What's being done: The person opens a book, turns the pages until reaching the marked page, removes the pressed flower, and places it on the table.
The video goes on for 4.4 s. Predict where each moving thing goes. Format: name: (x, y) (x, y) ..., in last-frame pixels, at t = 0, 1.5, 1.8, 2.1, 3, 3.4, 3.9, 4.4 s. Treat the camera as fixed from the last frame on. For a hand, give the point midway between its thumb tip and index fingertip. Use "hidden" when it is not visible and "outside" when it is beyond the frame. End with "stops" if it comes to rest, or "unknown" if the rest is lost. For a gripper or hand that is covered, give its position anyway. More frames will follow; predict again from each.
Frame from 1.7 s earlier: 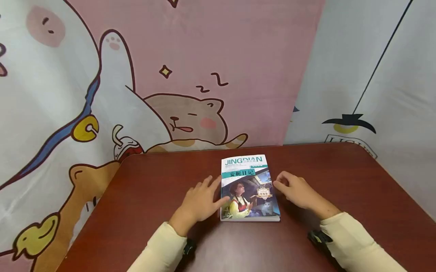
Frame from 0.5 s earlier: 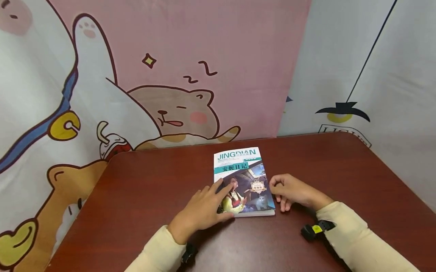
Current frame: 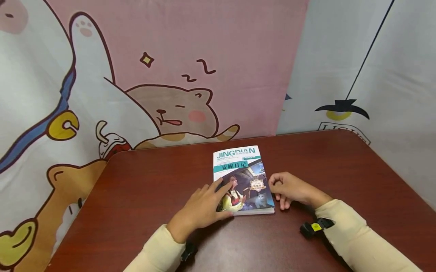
paperback book with teal and white cover: (242, 179) (240, 178) (241, 179) (241, 180) (236, 181) (231, 180) (225, 180) (221, 181)
left hand: (238, 199) (238, 195) (237, 191) (234, 188) (218, 195) (204, 195) (192, 197) (185, 202)

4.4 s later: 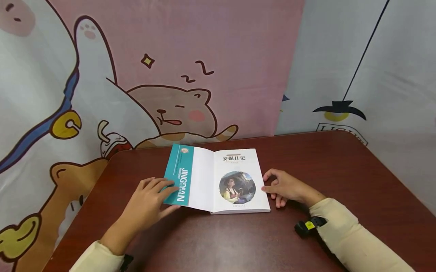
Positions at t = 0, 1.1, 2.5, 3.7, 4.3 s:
left hand: (183, 199) (184, 208) (240, 199) stops

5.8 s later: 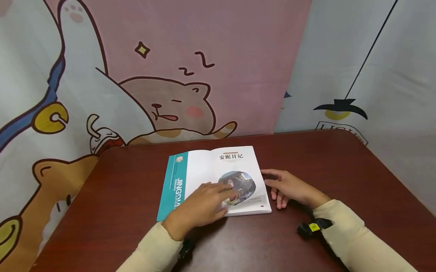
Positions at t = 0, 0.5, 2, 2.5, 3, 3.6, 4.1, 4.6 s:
left hand: (239, 201) (241, 188) (234, 188) (230, 192) (227, 193) (223, 192) stops

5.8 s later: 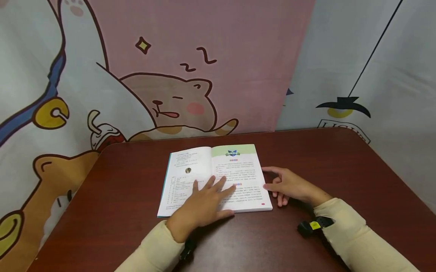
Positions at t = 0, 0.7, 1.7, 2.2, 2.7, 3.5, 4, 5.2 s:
left hand: (240, 200) (240, 198) (240, 198) (239, 201) (239, 201) (241, 189) (237, 191) (232, 189)

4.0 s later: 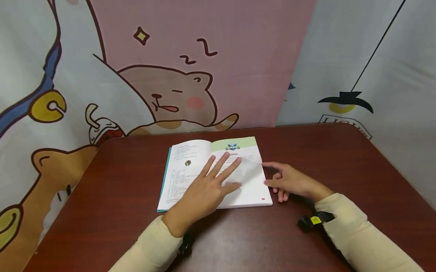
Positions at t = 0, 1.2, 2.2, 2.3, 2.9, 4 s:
left hand: (237, 187) (232, 184) (224, 180) (224, 180) (221, 180) (224, 184)

